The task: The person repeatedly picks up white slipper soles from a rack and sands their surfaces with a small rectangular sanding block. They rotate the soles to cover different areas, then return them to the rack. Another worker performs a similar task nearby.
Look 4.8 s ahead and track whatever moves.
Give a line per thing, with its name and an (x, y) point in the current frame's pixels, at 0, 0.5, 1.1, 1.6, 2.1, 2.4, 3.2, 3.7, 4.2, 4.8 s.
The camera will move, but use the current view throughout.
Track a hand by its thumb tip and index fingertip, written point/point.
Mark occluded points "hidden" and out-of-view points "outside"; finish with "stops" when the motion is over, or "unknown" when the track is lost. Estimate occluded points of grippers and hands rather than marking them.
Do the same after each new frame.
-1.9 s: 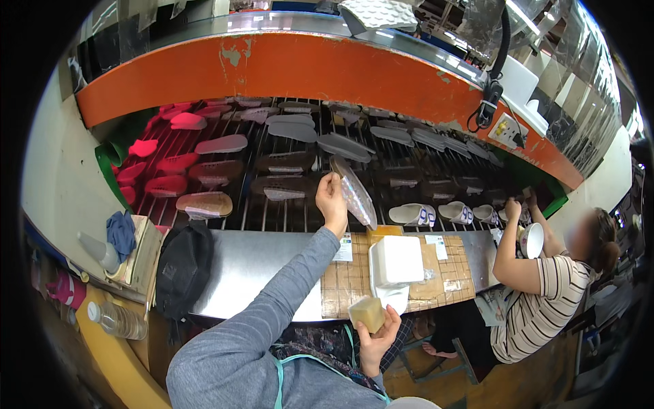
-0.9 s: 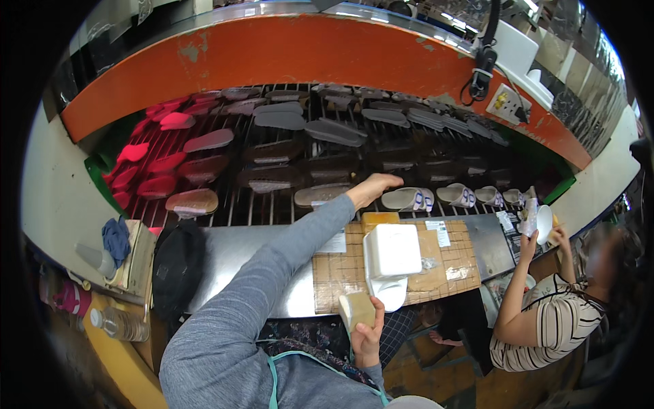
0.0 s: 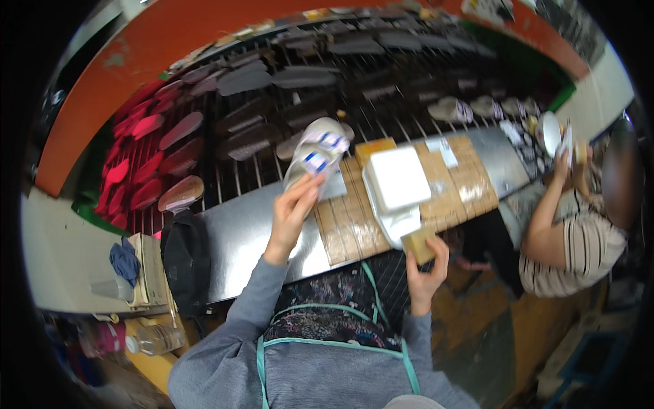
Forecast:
tan rectangular sanding block: (419, 244) (414, 245) (342, 244) (341, 228) (348, 237) (337, 270) (315, 246) (320, 247) (359, 238) (328, 235)
pink-strapped sandal with tan sole: (316, 158) (301, 213) (325, 243) (322, 245) (331, 240) (342, 213) (277, 168) (273, 174) (313, 177) (304, 183)
left hand: (313, 192)/(319, 177) (321, 231)/(311, 208) (285, 228)/(326, 219) (291, 229)/(331, 220) (301, 221)/(339, 216) (304, 197)/(344, 193) (238, 198)/(270, 166) (236, 184)/(266, 158) (268, 183)/(303, 164) (266, 187)/(301, 172)
right hand: (412, 252)/(428, 240) (410, 255)/(424, 240) (347, 263)/(343, 238) (338, 250)/(351, 225) (348, 255)/(352, 232) (349, 286)/(340, 266) (316, 265)/(328, 233) (333, 260)/(323, 236) (345, 249)/(367, 232) (334, 255)/(327, 230)

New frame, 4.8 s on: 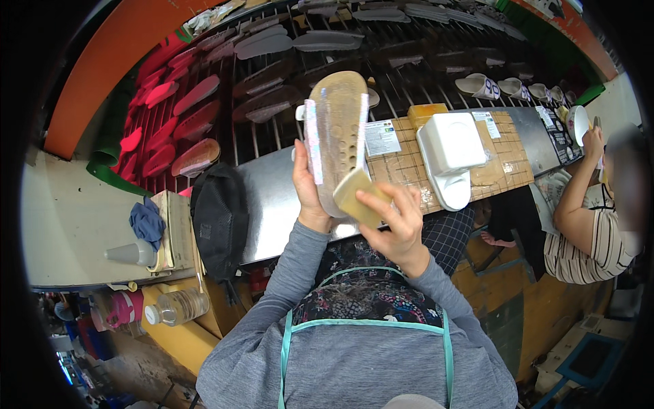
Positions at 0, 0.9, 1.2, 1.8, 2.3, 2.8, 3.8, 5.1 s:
tan rectangular sanding block: (360, 197) (476, 199) (381, 222) (382, 189) (379, 208) (394, 177) (366, 217) (399, 221)
pink-strapped sandal with tan sole: (336, 141) (310, 169) (363, 183) (367, 207) (371, 176) (374, 161) (316, 149) (323, 166)
left hand: (293, 145)/(332, 130) (285, 141)/(323, 124) (336, 135)/(372, 138) (349, 155)/(370, 165) (350, 129)/(369, 142) (346, 112)/(367, 117) (256, 125)/(282, 117) (268, 140)/(314, 120)
right hand: (364, 219)/(359, 192) (478, 214)/(490, 189) (388, 242)/(387, 219) (384, 209)/(388, 186) (383, 228)/(383, 206) (397, 203)/(400, 175) (372, 230)/(369, 209) (383, 231)/(406, 222)

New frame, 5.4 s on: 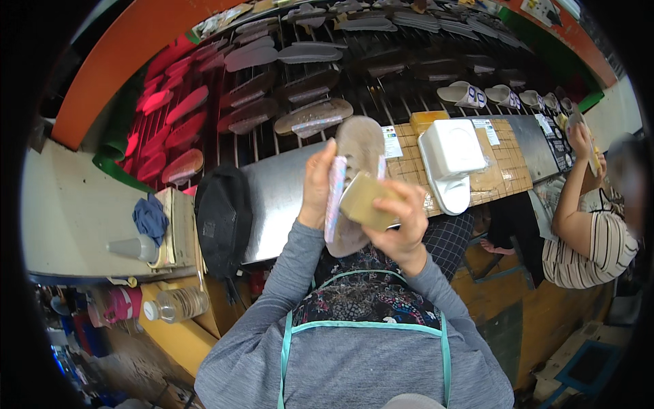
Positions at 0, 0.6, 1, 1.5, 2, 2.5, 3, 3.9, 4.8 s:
tan rectangular sanding block: (370, 201) (378, 208) (395, 202) (395, 200) (395, 196) (401, 195) hidden hidden hidden
pink-strapped sandal with tan sole: (355, 182) (310, 109) (381, 93) (387, 96) stops
left hand: (328, 141)/(348, 156) (262, 93)/(281, 81) (347, 86)/(356, 80) (352, 72)/(362, 66) (271, 296)/(293, 287) (268, 309)/(296, 300) (210, 325)/(242, 290) (185, 293)/(233, 272) (208, 291)/(259, 269)
right hand: (364, 217)/(376, 199) (371, 223)/(389, 204) (391, 213)/(402, 191) (392, 211)/(401, 189) (395, 203)/(405, 179) (403, 206)/(411, 181) (334, 186)/(328, 158) (308, 264)/(332, 284) (257, 249)/(293, 262)

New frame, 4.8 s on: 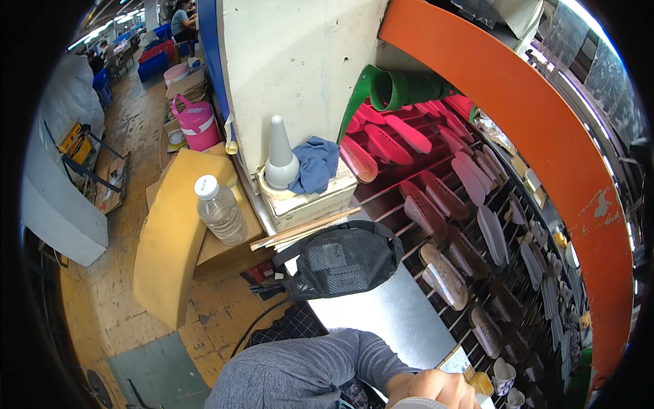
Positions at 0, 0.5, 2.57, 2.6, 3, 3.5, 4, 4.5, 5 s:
tan rectangular sanding block: hidden hidden outside outside outside outside (441, 408) (442, 407) outside
pink-strapped sandal with tan sole: (503, 375) (503, 375) (405, 353) (405, 351) (414, 342) (401, 378) (400, 379) (403, 382) (433, 376)
left hand: outside outside (427, 372)/(415, 373) (416, 374)/(402, 372) (408, 380)/(427, 363) (427, 365)/(436, 384) (421, 360)/(432, 378) (427, 368)/(437, 387) (453, 366)/(459, 385)
right hand: outside outside outside outside outside outside (421, 408)/outside (425, 408)/outside outside

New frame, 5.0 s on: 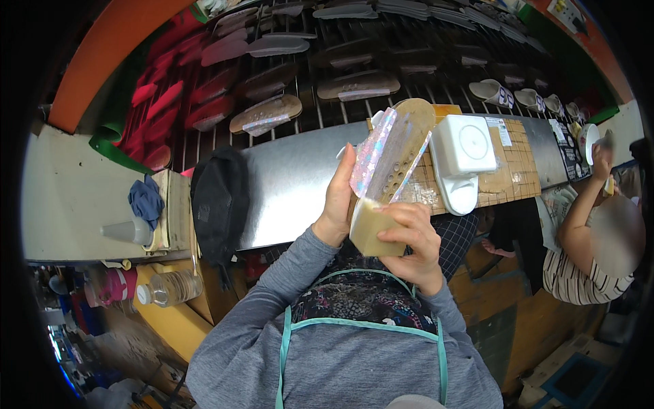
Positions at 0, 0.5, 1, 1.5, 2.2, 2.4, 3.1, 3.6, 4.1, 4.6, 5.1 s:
tan rectangular sanding block: (377, 228) (372, 193) (373, 181) (379, 199) (380, 210) (372, 193) (462, 218) (385, 209) (377, 185) (380, 192) (372, 249)
pink-strapped sandal with tan sole: (393, 162) (356, 143) (325, 127) (334, 129) (346, 122) (349, 119) (319, 122) (361, 167) (354, 197) (361, 200) (371, 171)
left hand: (344, 145)/(390, 144) (306, 145)/(355, 134) (280, 150)/(318, 119) (280, 146)/(320, 118) unknown
right hand: (377, 246)/(381, 232) (373, 214)/(380, 193) (368, 203)/(392, 173) (366, 210)/(392, 192) (369, 227)/(381, 203) (372, 215)/(383, 192) (455, 230)/(469, 216) (386, 232)/(397, 202) (381, 204)/(380, 184) (385, 215)/(385, 191) (384, 260)/(373, 245)

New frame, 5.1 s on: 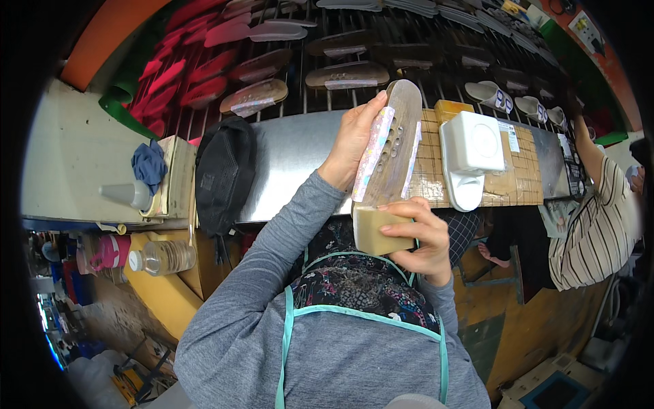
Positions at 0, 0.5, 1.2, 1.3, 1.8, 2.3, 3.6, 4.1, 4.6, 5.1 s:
tan rectangular sanding block: (382, 230) (371, 203) (370, 200) (386, 189) (410, 207) (407, 206) (407, 177) (423, 178) stops
pink-strapped sandal with tan sole: (347, 76) (347, 76) (347, 76) (347, 76) (347, 76) (347, 76) (347, 76) (347, 76) (333, 69) (337, 53)
pink-strapped sandal with tan sole: (388, 153) (342, 122) (329, 119) (333, 129) (350, 125) (343, 138) (346, 74) (403, 79) (396, 90) (396, 90)
left hand: (383, 93)/(397, 109) (297, 75)/(325, 86) (289, 75)/(314, 79) (304, 78)/(327, 87) (304, 84)/(336, 81) (296, 99)/(349, 94) (299, 46)/(325, 38) (370, 74)/(378, 72) (327, 76)/(333, 89) (360, 71)/(335, 65)
right hand: (392, 243)/(384, 225) (373, 223)/(375, 199) (373, 217)/(363, 197) (386, 208)/(385, 184) (395, 221)/(426, 194) (389, 209)/(418, 204) (397, 189)/(435, 164) (422, 192)/(440, 159) stops

